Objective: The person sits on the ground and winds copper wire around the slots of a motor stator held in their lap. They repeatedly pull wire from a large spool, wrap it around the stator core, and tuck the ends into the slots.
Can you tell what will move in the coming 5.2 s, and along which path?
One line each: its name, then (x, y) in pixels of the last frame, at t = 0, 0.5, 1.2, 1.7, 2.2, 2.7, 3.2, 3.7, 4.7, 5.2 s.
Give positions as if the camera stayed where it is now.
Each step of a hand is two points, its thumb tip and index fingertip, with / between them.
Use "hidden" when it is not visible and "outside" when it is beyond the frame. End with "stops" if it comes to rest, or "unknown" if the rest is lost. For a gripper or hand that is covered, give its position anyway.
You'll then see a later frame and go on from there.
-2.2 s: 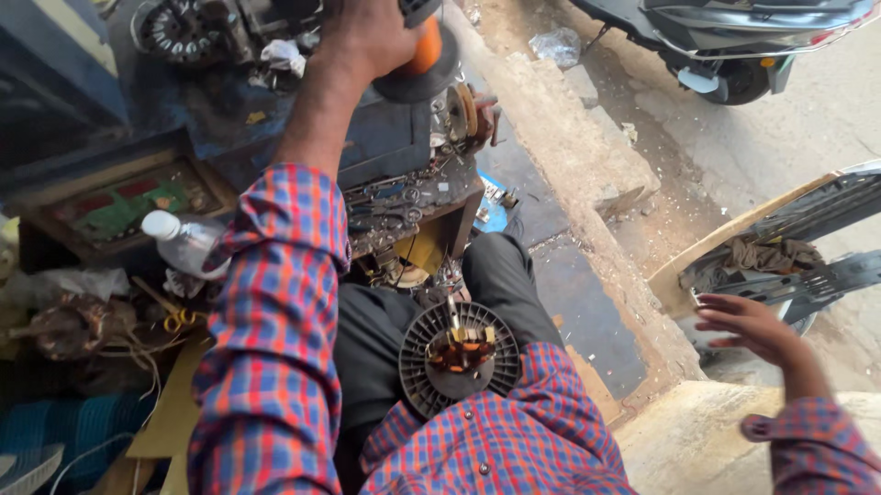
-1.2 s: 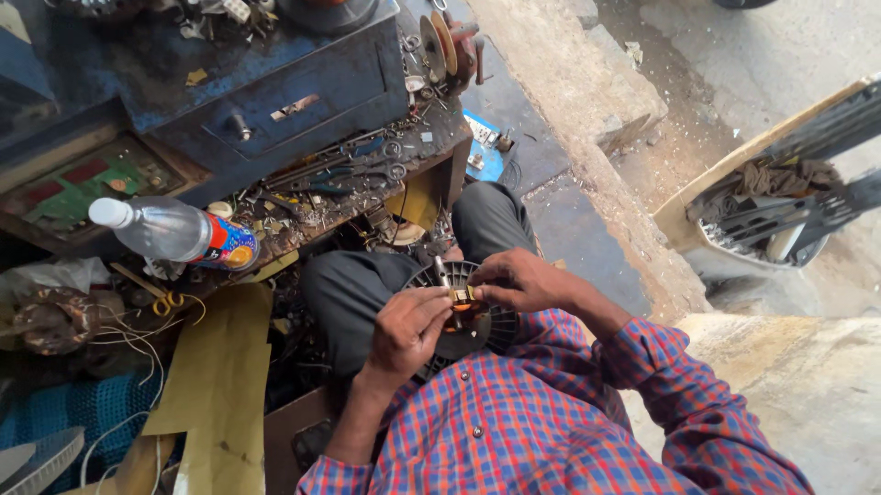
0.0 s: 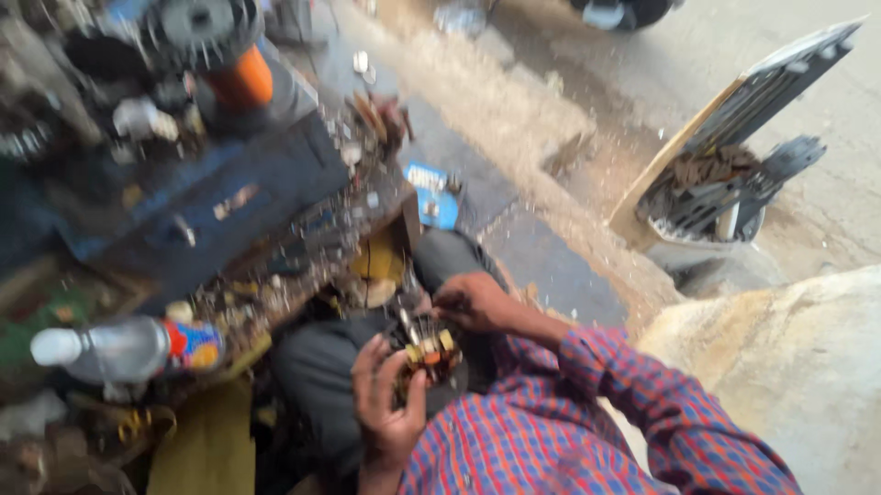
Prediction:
motor stator with shaft: (431, 353) (415, 358) (410, 358) (409, 368) (413, 380) (435, 370) (436, 374) (446, 373) stops
left hand: (419, 375)/(401, 351) (416, 367)/(385, 330) (412, 369)/(385, 333) (395, 381)/(387, 365) (396, 383)/(391, 373) (417, 375)/(414, 366) (412, 381)/(405, 361) (448, 390)/(445, 395) (424, 355)/(418, 353) (450, 389)/(445, 381)
right hand: (430, 317)/(429, 301) (756, 145)/(792, 31) (679, 227)/(690, 175) (572, 272)/(564, 249) (464, 349)/(448, 331) (458, 356)/(429, 348) (458, 345)/(442, 327) (473, 338)/(474, 326) (440, 306)/(448, 298) (466, 331)/(466, 324)

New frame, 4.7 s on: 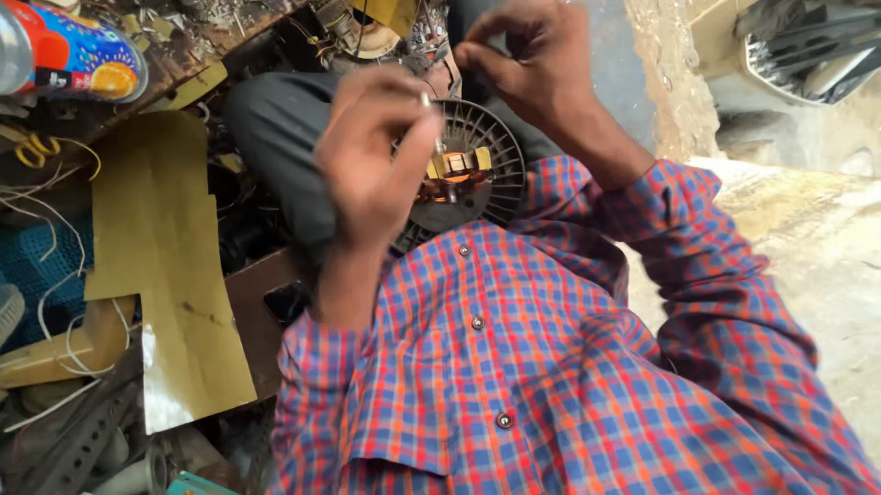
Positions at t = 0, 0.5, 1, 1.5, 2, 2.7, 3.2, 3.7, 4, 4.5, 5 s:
motor stator with shaft: (456, 170) (460, 170) (462, 178) (465, 168) (467, 164) (462, 156) (468, 146) (461, 145) (437, 149) (457, 140) (438, 146)
left hand: (439, 135)/(430, 130) (462, 187)/(459, 175) (453, 175)/(450, 156) (453, 133)/(443, 130) (458, 196)/(454, 190) (460, 175)/(456, 160) (446, 165)/(453, 150) (458, 155)/(452, 148) (447, 117)/(453, 102) (437, 154)/(441, 141) (424, 123)/(442, 95)
right hand: (467, 66)/(482, 57) (491, 112)/(495, 103) (521, 236)/(514, 224) (471, 59)/(483, 49) (496, 126)/(497, 115) (485, 95)/(489, 82) (514, 170)/(504, 168) (465, 95)/(467, 84) (461, 142)/(463, 127) (484, 165)/(476, 150) (446, 158)/(442, 134)

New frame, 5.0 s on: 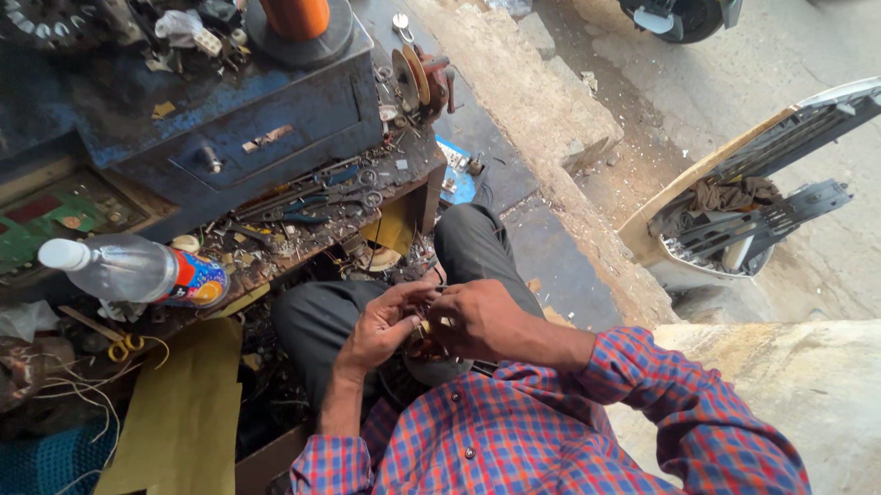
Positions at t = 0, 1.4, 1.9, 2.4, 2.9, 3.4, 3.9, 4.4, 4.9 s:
motor stator with shaft: (431, 331) (453, 336) (441, 338) (442, 340) (446, 329) (452, 330) (448, 329) (446, 329) (446, 337)
left hand: (420, 316)/(432, 296) (450, 346)/(450, 336) (432, 311)/(431, 300) (439, 297)/(425, 285) (438, 340)/(433, 336) (429, 342)/(433, 331) (433, 327)/(430, 318) (423, 344)/(431, 330) (437, 361)/(442, 343)
right hand: (438, 339)/(433, 322) (493, 331)/(483, 324) (471, 360)/(466, 353) (455, 295)/(450, 281) (464, 288)/(461, 279) (492, 362)/(482, 352) (447, 276)/(449, 268) (476, 367)/(461, 355) (471, 323)/(465, 317)

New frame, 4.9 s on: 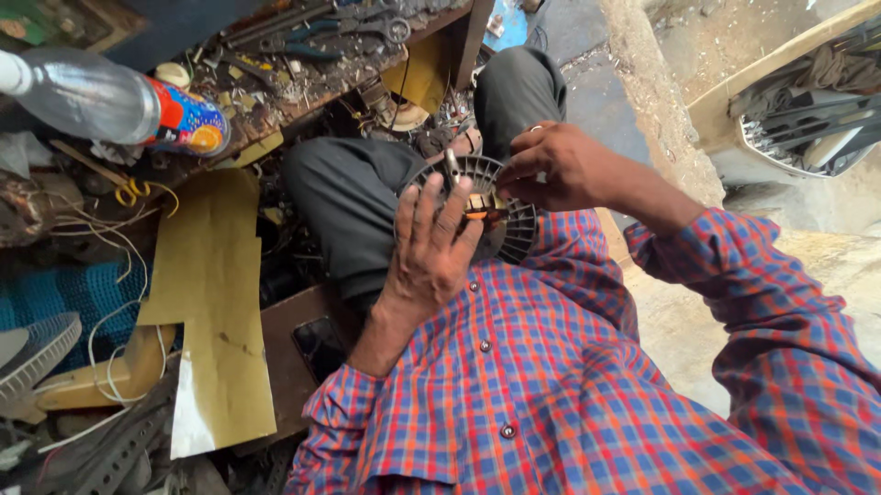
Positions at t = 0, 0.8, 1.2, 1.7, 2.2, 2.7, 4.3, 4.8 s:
left hand: (464, 235)/(472, 216) outside outside unknown
right hand: (509, 197)/(502, 190) (479, 162)/(488, 156) (514, 146)/(528, 139) (615, 133)/(631, 131) (726, 141)/(750, 149) (616, 245)/(633, 233) unknown

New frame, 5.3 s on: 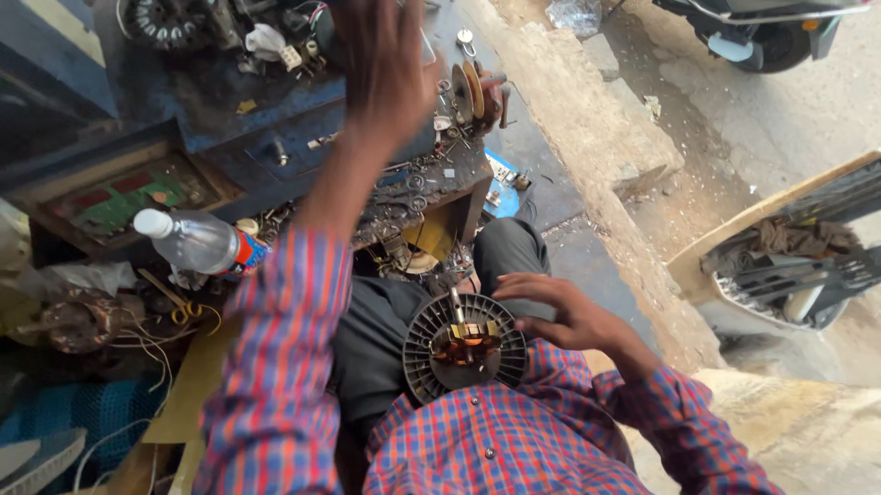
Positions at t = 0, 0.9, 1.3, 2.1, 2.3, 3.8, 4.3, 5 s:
right hand: (517, 327)/(498, 297) (485, 333)/(469, 325) (484, 316)/(477, 305) (523, 353)/(519, 346) (489, 302)/(493, 300) (494, 327)/(492, 318) (492, 287)/(499, 283) (495, 282)/(499, 278)

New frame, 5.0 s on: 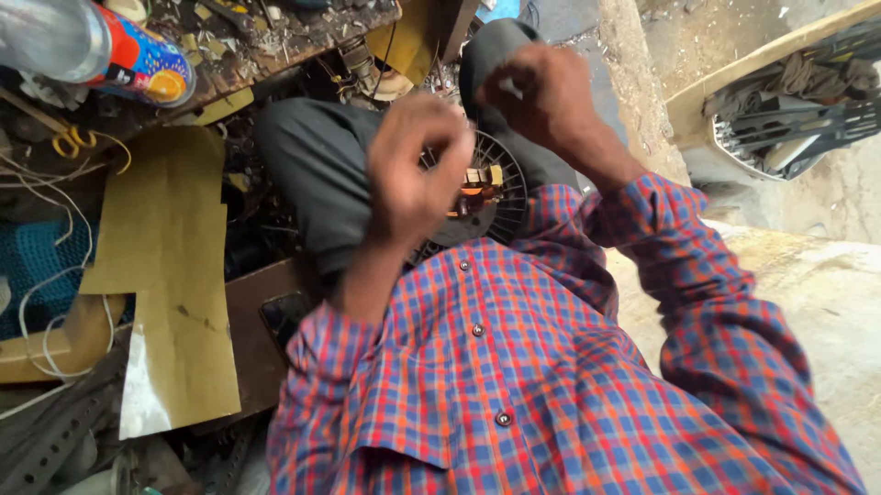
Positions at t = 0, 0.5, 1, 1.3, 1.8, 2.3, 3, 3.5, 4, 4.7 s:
motor stator with shaft: (476, 184) (471, 179) (478, 180) (469, 179) (454, 179) (444, 173) (472, 192) (490, 205) (464, 199) (469, 194)
left hand: (464, 149)/(455, 143) (459, 204)/(462, 194) (449, 179)/(456, 168) (455, 203)/(462, 182) (441, 196)/(427, 146) (425, 168)/(403, 129) (461, 175)/(453, 161) (456, 214)/(444, 187) (455, 215)/(417, 158) (455, 210)/(443, 164)
right hand: (487, 108)/(493, 102) (504, 144)/(506, 138) (505, 235)/(495, 220) (487, 161)/(485, 154) (482, 97)/(475, 98) (489, 125)/(441, 135) (507, 159)/(471, 158) (545, 174)/(497, 170) (504, 187)/(472, 176) (472, 216)/(472, 187)

